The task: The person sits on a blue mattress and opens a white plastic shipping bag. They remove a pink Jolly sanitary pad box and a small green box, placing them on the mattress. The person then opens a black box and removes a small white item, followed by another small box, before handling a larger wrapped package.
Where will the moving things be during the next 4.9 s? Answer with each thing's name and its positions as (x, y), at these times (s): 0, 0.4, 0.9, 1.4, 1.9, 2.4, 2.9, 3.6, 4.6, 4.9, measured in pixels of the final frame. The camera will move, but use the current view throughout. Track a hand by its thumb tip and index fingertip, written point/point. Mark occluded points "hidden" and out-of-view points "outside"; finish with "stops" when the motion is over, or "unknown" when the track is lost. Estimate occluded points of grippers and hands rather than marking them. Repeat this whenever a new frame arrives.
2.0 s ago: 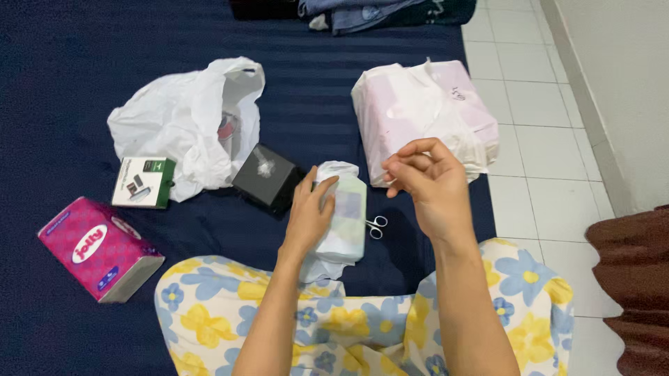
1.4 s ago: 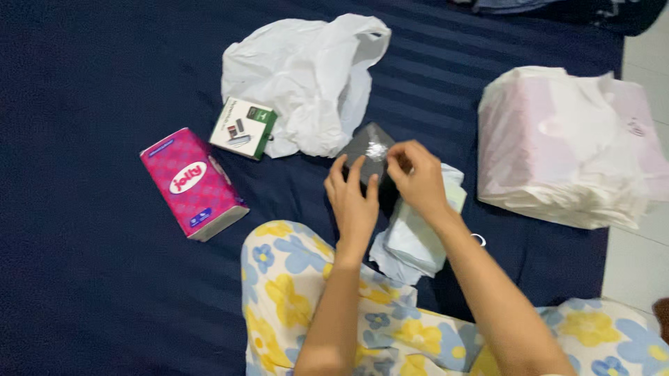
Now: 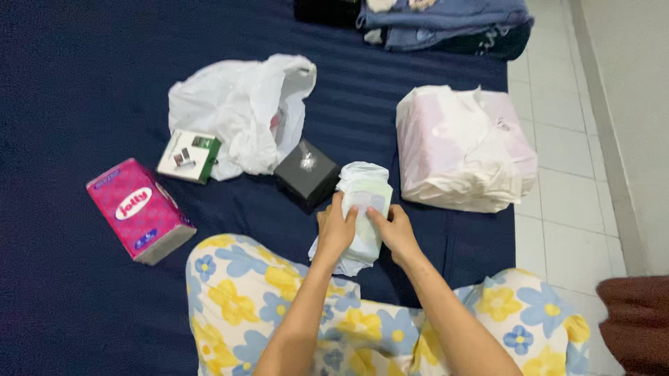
green and blue box: (364, 221) (405, 177) (404, 171) (396, 188) (406, 198) (390, 211) (358, 203) (361, 213) (422, 173) (369, 171)
small white plastic bag: (358, 217) (403, 171) (400, 173) (436, 173) (425, 188) (397, 216) (362, 208) (358, 208) (367, 264) (367, 264)
left hand: (356, 208)/(343, 192) (383, 204)/(387, 157) (406, 236)/(415, 237) (380, 221)/(401, 235) (382, 228)/(391, 240) (359, 223)/(370, 237) (344, 164)/(340, 151) (305, 162)/(302, 159) (342, 181)/(337, 157) (345, 191)/(307, 160)
right hand: (370, 210)/(375, 212) (473, 188)/(435, 161) (450, 216)/(439, 196) (546, 181)/(541, 161) (470, 180)/(468, 191) (408, 201)/(405, 189) (374, 205)/(362, 195) (402, 216)/(375, 195) (467, 179)/(447, 165) (419, 179)/(411, 159)

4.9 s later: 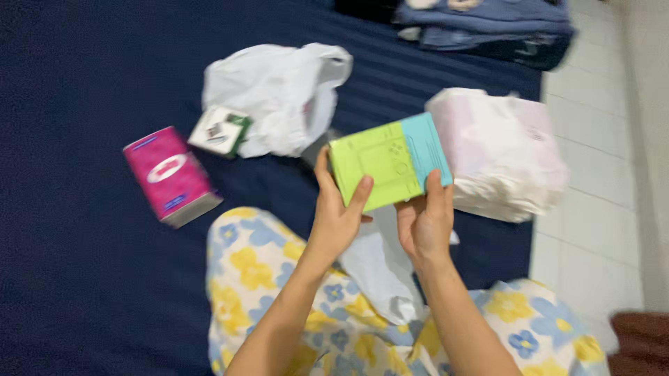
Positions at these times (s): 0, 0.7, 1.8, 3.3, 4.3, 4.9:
green and blue box: (389, 162) (178, 168) (179, 174) stops
small white plastic bag: (385, 261) (385, 261) (394, 202) (282, 121) (264, 114) (264, 114)
small white and green HyperHub box: (221, 132) (221, 132) (221, 132) (228, 136) (267, 112) (276, 103)
left hand: (363, 179)/(328, 147) (165, 176)/(118, 179) (375, 195)/(342, 149) (238, 153)/(215, 102) (288, 133)/(258, 102) (417, 166)/(400, 144)
right hand: (438, 174)/(432, 155) (286, 172)/(282, 166) (407, 177)/(413, 170) (264, 150)/(274, 114) (308, 138)/(310, 129) (469, 185)/(464, 182)

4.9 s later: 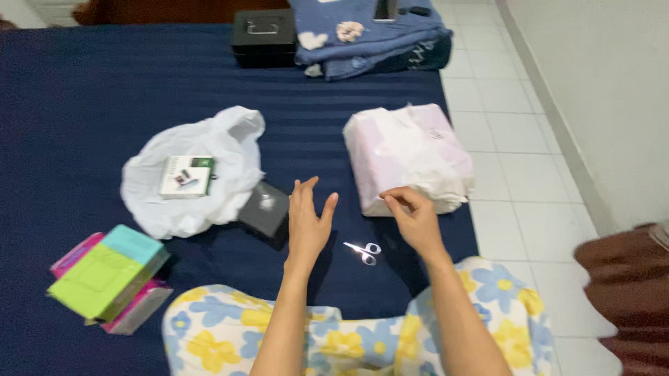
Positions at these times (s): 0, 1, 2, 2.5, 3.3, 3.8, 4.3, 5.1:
large pink package wrapped in white plastic: (408, 159) (405, 160) (359, 200) stops
piece of clear tape: hidden hidden hidden hidden hidden (360, 213) (421, 201) (340, 224)
left hand: (334, 195)/(315, 179) (385, 186)/(357, 166) (337, 207)/(335, 202) (337, 222)/(333, 213) (338, 231)/(342, 219) (335, 227)/(340, 208) (340, 225)/(341, 211) (322, 239)/(317, 225)
right hand: (388, 197)/(384, 195) (485, 155)/(466, 150) (403, 208)/(413, 222) (368, 221)/(368, 217) (353, 208)/(354, 205) (361, 216)/(363, 215) (435, 190)/(434, 190) (350, 231)/(356, 221)

